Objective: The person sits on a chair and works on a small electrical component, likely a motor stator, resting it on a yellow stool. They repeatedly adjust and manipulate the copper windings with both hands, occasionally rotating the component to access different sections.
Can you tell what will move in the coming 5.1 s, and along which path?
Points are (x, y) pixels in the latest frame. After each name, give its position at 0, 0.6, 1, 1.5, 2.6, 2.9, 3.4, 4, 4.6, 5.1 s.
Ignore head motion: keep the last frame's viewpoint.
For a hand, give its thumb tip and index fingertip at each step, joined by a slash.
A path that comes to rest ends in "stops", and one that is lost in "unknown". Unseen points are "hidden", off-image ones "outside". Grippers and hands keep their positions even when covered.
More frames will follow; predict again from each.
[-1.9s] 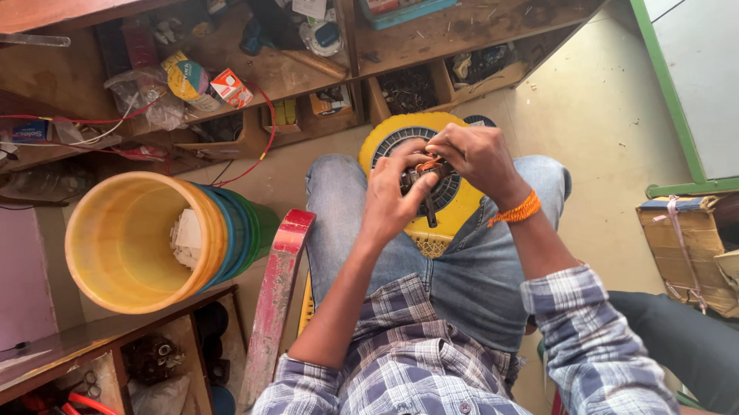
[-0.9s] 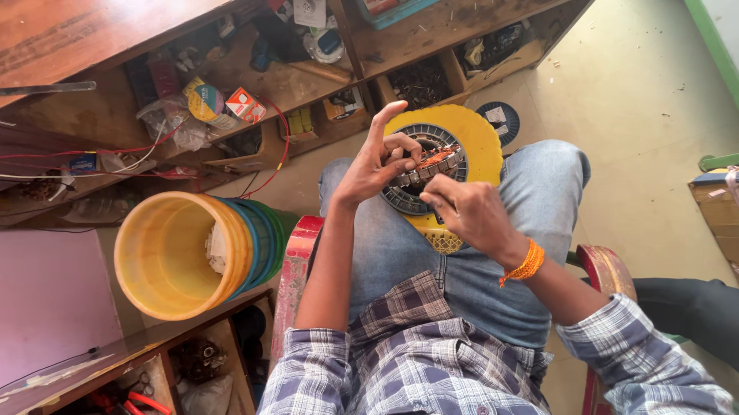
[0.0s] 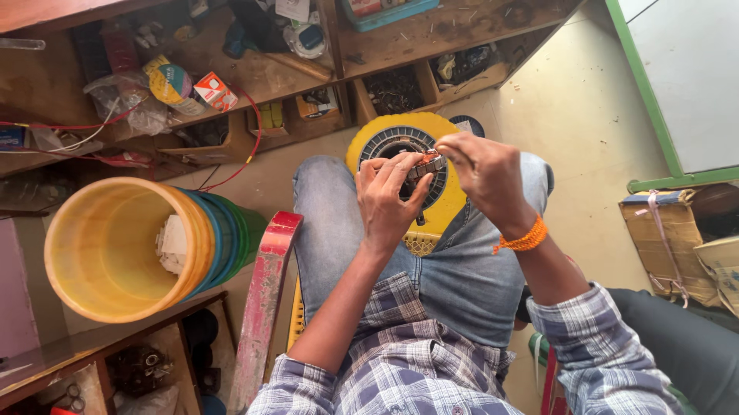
motor stator with copper windings: (423, 169) (414, 168) (412, 167) (415, 169) (401, 172) (412, 153) (416, 160) (422, 158) (426, 161) (422, 175)
left hand: (430, 177)/(419, 153) (429, 171)/(409, 142) (414, 147)/(391, 81) (404, 163)/(396, 106) (416, 181)/(402, 152) (416, 148)/(381, 92) (408, 152)/(398, 88) (404, 154)/(398, 95) (432, 177)/(422, 136) (429, 185)/(420, 162)
right hand: (443, 147)/(443, 142) (412, 122)/(419, 122) (420, 134)/(425, 130) (412, 194)/(415, 191) (410, 136)/(409, 133) (417, 126)/(414, 122) (437, 150)/(439, 152) (422, 193)/(420, 191) (455, 195)/(453, 191) (445, 169)/(449, 164)

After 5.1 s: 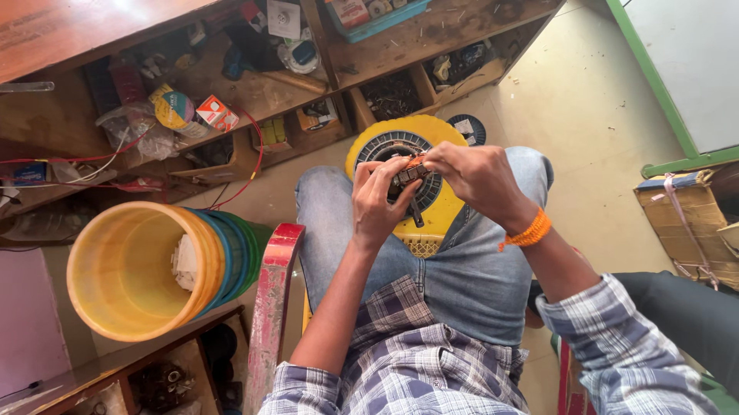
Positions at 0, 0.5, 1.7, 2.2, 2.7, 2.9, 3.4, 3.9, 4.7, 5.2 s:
motor stator with copper windings: (409, 173) (405, 165) (405, 157) (404, 157) (405, 159) (401, 163) (399, 162) (402, 159) (410, 158) (403, 169)
left hand: (418, 182)/(405, 159) (413, 172)/(400, 150) (390, 154)/(372, 85) (401, 163)/(399, 111) (415, 169)/(398, 146) (414, 168)/(398, 147) (405, 143)/(365, 95) (392, 162)/(384, 99) (418, 172)/(404, 144) (412, 178)/(398, 155)
right hand: (429, 164)/(433, 159) (406, 145)/(412, 140) (426, 182)/(423, 182) (443, 192)/(439, 190) (434, 152)/(427, 144) (412, 140)/(406, 136) (398, 135)/(403, 130) (399, 175)/(407, 174) (458, 170)/(457, 166) (402, 144)/(409, 142)

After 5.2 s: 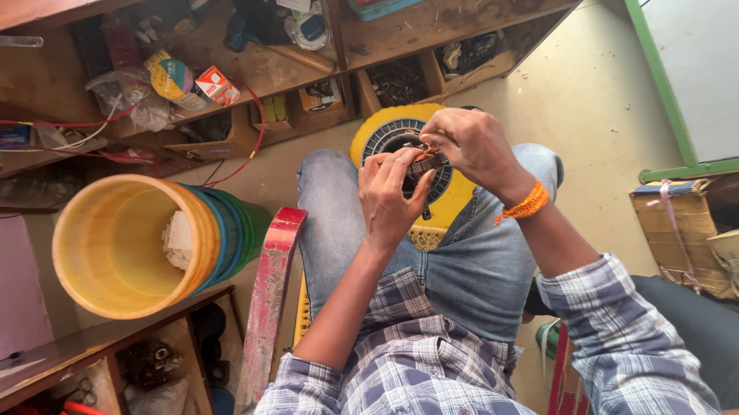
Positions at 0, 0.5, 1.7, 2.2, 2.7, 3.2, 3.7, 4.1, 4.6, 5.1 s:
motor stator with copper windings: (423, 164) (418, 168) (430, 165) (426, 174) (418, 169) (422, 162) (434, 154) (443, 145) (456, 148) (458, 134)
left hand: (431, 174)/(419, 150) (430, 147)/(400, 88) (443, 176)/(437, 144) (439, 178)/(427, 155) (428, 147)/(399, 87) (411, 158)/(405, 90) (419, 151)/(411, 99) (425, 143)/(423, 119) (452, 144)/(454, 135) (453, 131)/(457, 121)
right hand: (424, 139)/(431, 136) (426, 142)/(438, 134) (467, 183)/(469, 183) (434, 152)/(439, 149) (422, 140)/(429, 136) (426, 185)/(430, 185) (436, 187)/(434, 184) (458, 169)/(450, 164) (460, 175)/(453, 172) (455, 165)/(451, 162)

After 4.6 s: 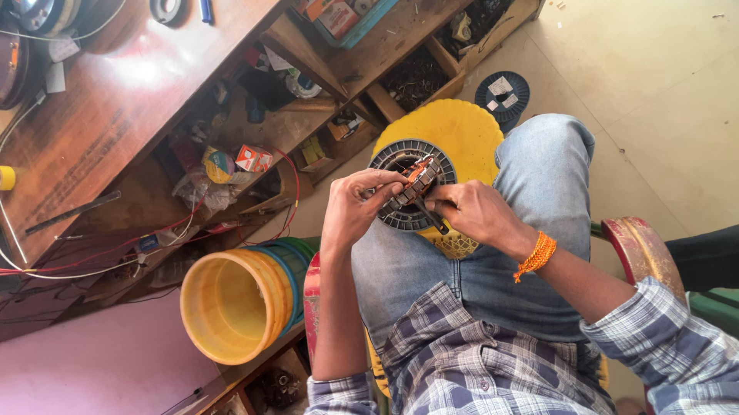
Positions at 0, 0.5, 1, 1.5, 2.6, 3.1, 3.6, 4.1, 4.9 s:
motor stator with copper windings: (415, 184) (413, 169) (407, 161) (403, 148) (412, 144) (410, 159) (412, 172) (414, 174) (404, 174)
left hand: (400, 189)/(402, 178) (394, 179)/(397, 165) (386, 171)/(391, 159) (377, 158)/(377, 156) (393, 149)/(395, 143) (392, 163)/(394, 157) (393, 177)/(396, 169) (401, 181)/(402, 164) (397, 207)/(404, 189)
right hand: (433, 206)/(427, 202) (428, 194)/(427, 190) (428, 189)/(424, 186) (419, 180)/(418, 177) (426, 174)/(419, 175) (420, 194)/(417, 194) (419, 200)/(410, 197) stops

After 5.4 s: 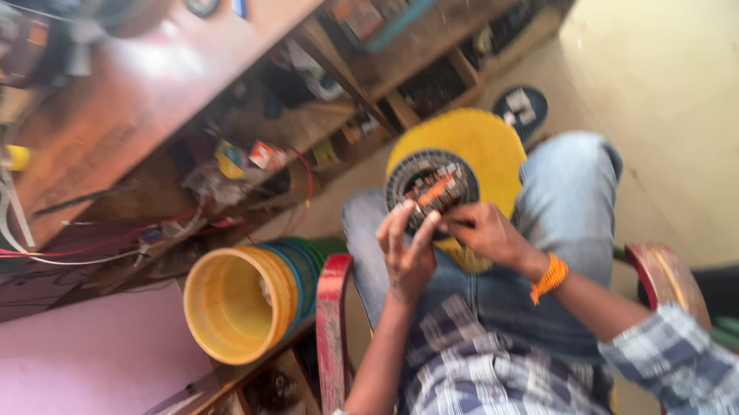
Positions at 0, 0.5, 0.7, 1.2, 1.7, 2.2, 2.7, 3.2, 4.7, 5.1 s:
motor stator with copper windings: (434, 196) (424, 190) (422, 190) (407, 196) (392, 190) (403, 195) (403, 192) (403, 194) (420, 214) (421, 218)
left hand: (421, 231)/(435, 215) (432, 233)/(434, 210) (412, 238)/(413, 219) (393, 243)/(400, 234) (365, 228)/(367, 225) (383, 235)/(387, 231) (384, 232)/(388, 229) (385, 235)/(390, 232) (423, 233)/(413, 208) (429, 231)/(416, 205)
right hand: (445, 228)/(441, 223) (443, 219)/(439, 217) (439, 220)/(431, 216) (427, 217)/(423, 212) (413, 213)/(409, 209) (421, 224)/(411, 215) (422, 222)/(413, 213) (424, 223)/(415, 214) (468, 211)/(464, 207) (423, 195)/(423, 191)

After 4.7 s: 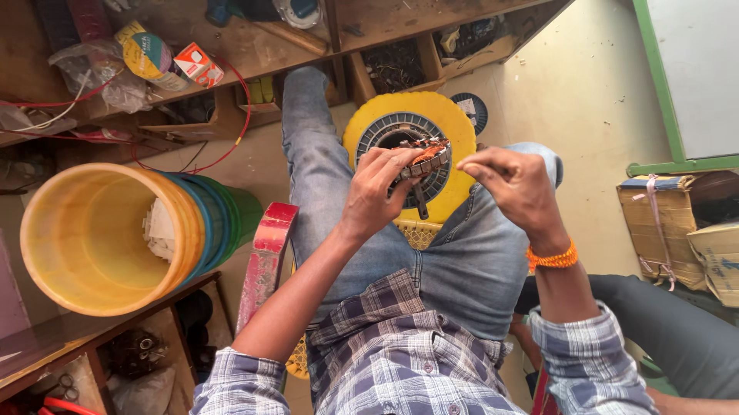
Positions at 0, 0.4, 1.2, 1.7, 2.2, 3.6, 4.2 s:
motor stator with copper windings: (420, 160) (419, 164) (434, 163) (424, 167) (427, 175) (426, 170) (430, 167)
left hand: (413, 182)/(418, 150) (420, 180)/(422, 149) (448, 141)/(430, 67) (417, 158)/(418, 86) (426, 178)/(432, 141) (438, 179)/(424, 144) (433, 149)/(416, 84)
right hand: (468, 168)/(463, 164) (434, 139)/(433, 135) (451, 131)/(458, 127) (426, 195)/(429, 198) (450, 193)/(452, 196) (430, 146)/(434, 141) (460, 142)/(465, 137)

